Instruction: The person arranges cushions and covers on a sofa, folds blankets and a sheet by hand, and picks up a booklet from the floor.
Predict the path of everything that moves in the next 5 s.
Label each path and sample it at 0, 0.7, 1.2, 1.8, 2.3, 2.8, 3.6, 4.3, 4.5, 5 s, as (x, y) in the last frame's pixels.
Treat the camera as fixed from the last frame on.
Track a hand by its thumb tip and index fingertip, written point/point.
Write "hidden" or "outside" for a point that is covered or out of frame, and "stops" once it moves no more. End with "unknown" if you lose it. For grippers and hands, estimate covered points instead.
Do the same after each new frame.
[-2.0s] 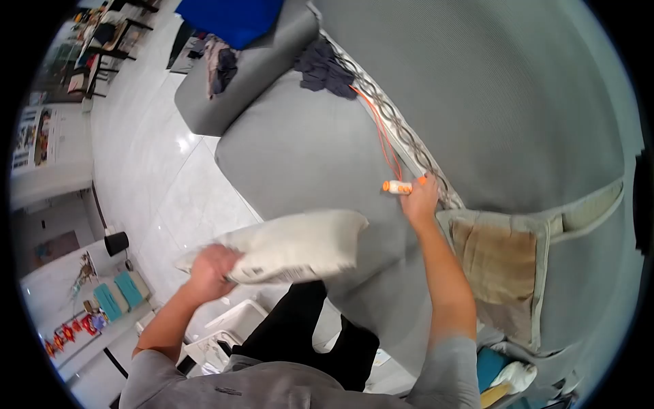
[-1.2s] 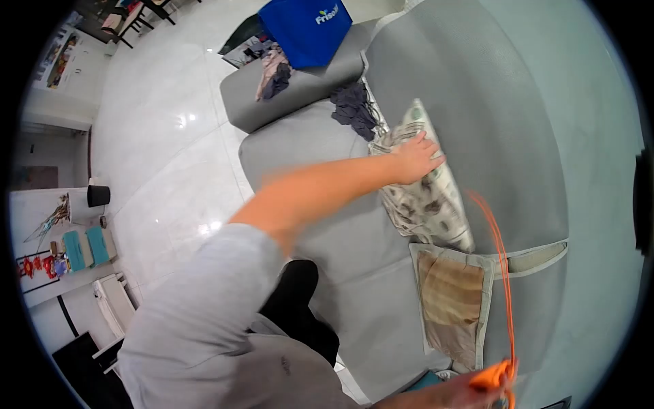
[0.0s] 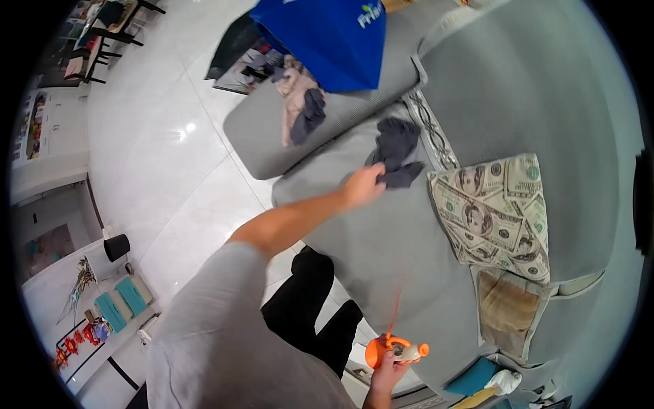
orange and white toy with cord: (394, 352) (361, 258) (372, 235) (380, 373) outside outside hidden hidden hidden hidden
dark gray garment: (396, 151) (259, 84) (299, 103) (293, 108) stops
teal cushion: (472, 376) (472, 376) (472, 376) (472, 376) (472, 376) (472, 376) (472, 376) (473, 372) (476, 388) (468, 355)
white blanket with cartoon print: (505, 381) (505, 381) (505, 381) (505, 381) (505, 381) (505, 381) (505, 381) (505, 381) (505, 381) (491, 376)
left hand: (380, 184)/(381, 176) (228, 104)/(225, 88) (278, 109)/(269, 96) (377, 347)/(385, 340) outside (367, 402)/(368, 395) (445, 404)/(442, 401) (471, 388)/(466, 383) (478, 408)/(478, 405) (486, 384)/(484, 379)
right hand: (388, 351)/(394, 339) (349, 256)/(359, 250) (361, 234)/(373, 233) (375, 377)/(391, 363) outside (302, 407)/(303, 406) outside outside (478, 407)/(479, 405) (493, 382)/(501, 378)

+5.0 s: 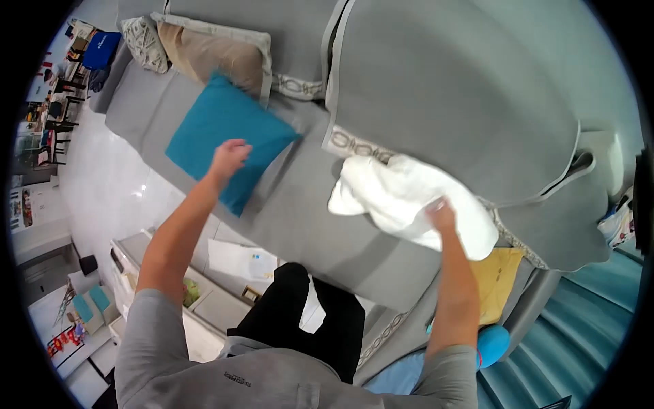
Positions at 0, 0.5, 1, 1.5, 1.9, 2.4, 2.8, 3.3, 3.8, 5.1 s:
white blanket with cartoon print: (409, 202) (424, 203) (424, 203) (424, 203) (424, 203) (420, 201) (418, 250) (477, 296) (406, 387) (397, 245)
gray backrest cover with patterned trim: (450, 97) (449, 87) (441, 79) (449, 82) (455, 92) (469, 146) stops
left hand: (247, 144)/(240, 139) outside outside outside/(353, 3) (361, 7)/(349, 18) (376, 172)/(358, 153) (373, 289)/(366, 281) unknown
right hand: (426, 214)/(446, 199) (530, 139)/(551, 150) (546, 106)/(567, 107) (574, 118)/(579, 140) (577, 110)/(580, 124) (474, 203)/(494, 183) (404, 275)/(407, 271) (475, 406)/(501, 367) unknown

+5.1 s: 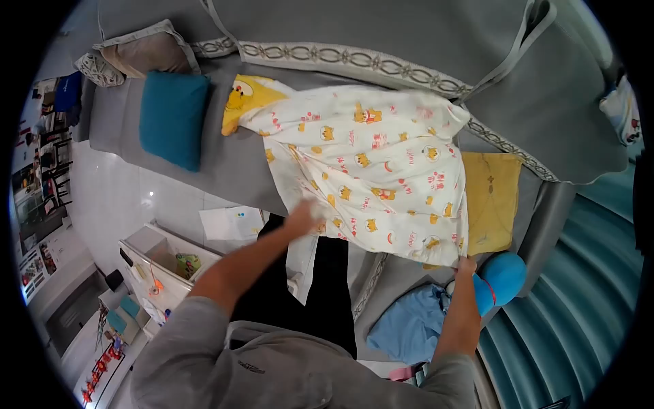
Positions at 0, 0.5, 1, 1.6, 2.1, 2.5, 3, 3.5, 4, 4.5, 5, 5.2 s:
teal cushion: (174, 117) (174, 117) (174, 117) (174, 117) (174, 117) (174, 117) (174, 117) (174, 117) (174, 117) (174, 117) (182, 109) (208, 118)
white blanket with cartoon print: (368, 169) (347, 157) (339, 163) (310, 144) (328, 161) (326, 174) (332, 142) (329, 140) (273, 130) (275, 136) (276, 168) (244, 165)
left hand: (324, 219)/(313, 203) (287, 175)/(282, 177) (264, 176)/(257, 173) (238, 177)/(235, 179) (238, 212)/(240, 210) (231, 260)/(227, 259) (224, 113)/(228, 119) (239, 162)/(235, 161) (226, 178)/(232, 175) (243, 184)/(242, 176) (172, 142)/(182, 141) (186, 160)/(199, 153)
right hand: (461, 254)/(462, 249) (359, 130)/(363, 108) (357, 124)/(374, 104) (392, 173)/(416, 167) (420, 247)/(432, 245) (394, 299)/(395, 301) (461, 175)/(449, 178) (430, 210)/(432, 208) (244, 182)/(244, 159) (305, 170)/(317, 165) (303, 164)/(330, 154) (212, 125)/(234, 110)

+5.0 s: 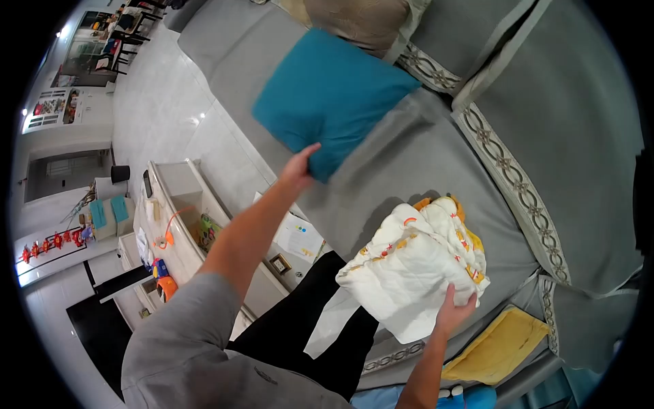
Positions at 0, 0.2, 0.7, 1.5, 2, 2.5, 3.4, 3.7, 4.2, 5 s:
teal cushion: (332, 97) (373, 147) (472, 118) (491, 154) stops
white blanket with cartoon print: (417, 266) (414, 269) (414, 269) (441, 278) (436, 282) (440, 302) (460, 358) (513, 373) (520, 358) (522, 340)
yellow cushion: (499, 346) (499, 346) (499, 346) (499, 346) (502, 345) (499, 351) (565, 289) stops
blue Doraemon plush: (468, 399) (468, 399) (468, 399) (468, 399) (468, 399) (468, 399) (468, 399) (468, 399) (463, 408) outside
left hand: (316, 144)/(322, 146) (341, 202)/(352, 195) (425, 192)/(395, 166) (412, 251)/(402, 223) (417, 280)/(414, 266) (422, 310)/(420, 295) outside/(492, 404) outside/(534, 408) (483, 365)/(487, 356) (502, 349)/(502, 338)
right hand: (450, 287)/(473, 291) (430, 216)/(447, 202) (502, 182)/(511, 171) (465, 303)/(478, 304) (492, 360)/(486, 371) (495, 385)/(495, 377) (469, 369)/(453, 353) (499, 406)/(499, 395) outside outside

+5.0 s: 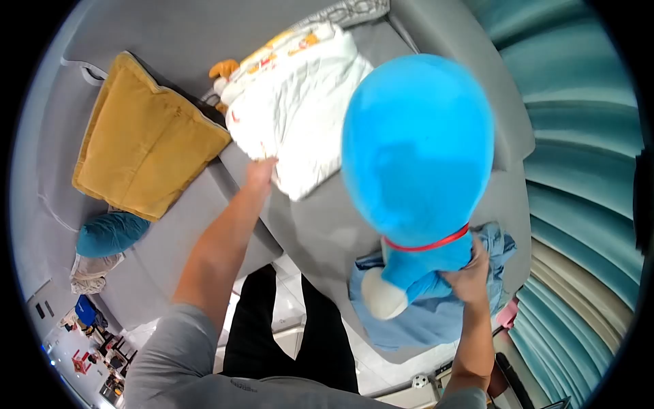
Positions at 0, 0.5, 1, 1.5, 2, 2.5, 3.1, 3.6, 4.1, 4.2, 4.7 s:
blue Doraemon plush: (419, 189) (334, 270) (373, 241) outside (389, 17) (392, 10) stops
blue satin sheet: (424, 312) (424, 312) (424, 312) (424, 312) (424, 312) (443, 297) (400, 333) outside hidden outside (454, 394)
left hand: (276, 158)/(270, 156) (268, 208)/(291, 211) (306, 205)/(308, 161) outside (373, 65)/(355, 35) (383, 295)/(383, 260) (317, 328)/(310, 318) outside unknown
right hand: (440, 268)/(452, 241) (371, 331)/(361, 304) (445, 227)/(434, 215) (436, 179)/(446, 167) (434, 307)/(460, 308) (404, 338)/(402, 343) (358, 373)/(355, 365) outside outside outside (372, 399)/(387, 388)

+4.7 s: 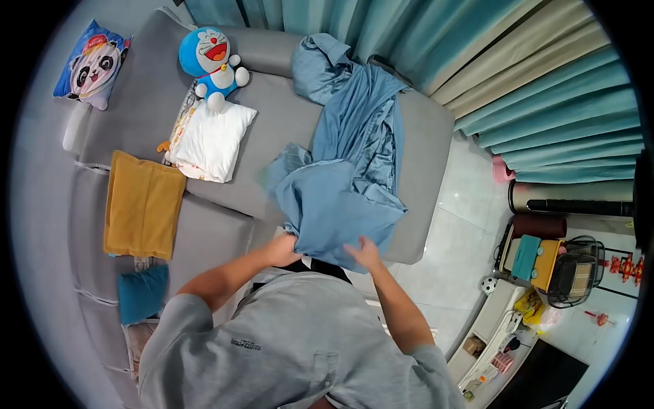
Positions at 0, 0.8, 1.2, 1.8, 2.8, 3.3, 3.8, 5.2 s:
blue satin sheet: (342, 158) (302, 139) (305, 159) (315, 212) (303, 195) (330, 203) outside outside
left hand: (303, 252)/(306, 244) (209, 225)/(208, 217) (235, 251)/(241, 246) (160, 297)/(165, 288) (233, 178)/(217, 174) (100, 216)/(97, 215) (73, 265)/(76, 258) (128, 268)/(139, 277)
right hand: (345, 247)/(359, 237) (231, 247)/(236, 243) (227, 291)/(230, 283) (344, 259)/(354, 260) (473, 332)/(468, 330) (483, 374)/(478, 374) (484, 287)/(480, 285) (451, 281)/(447, 275)

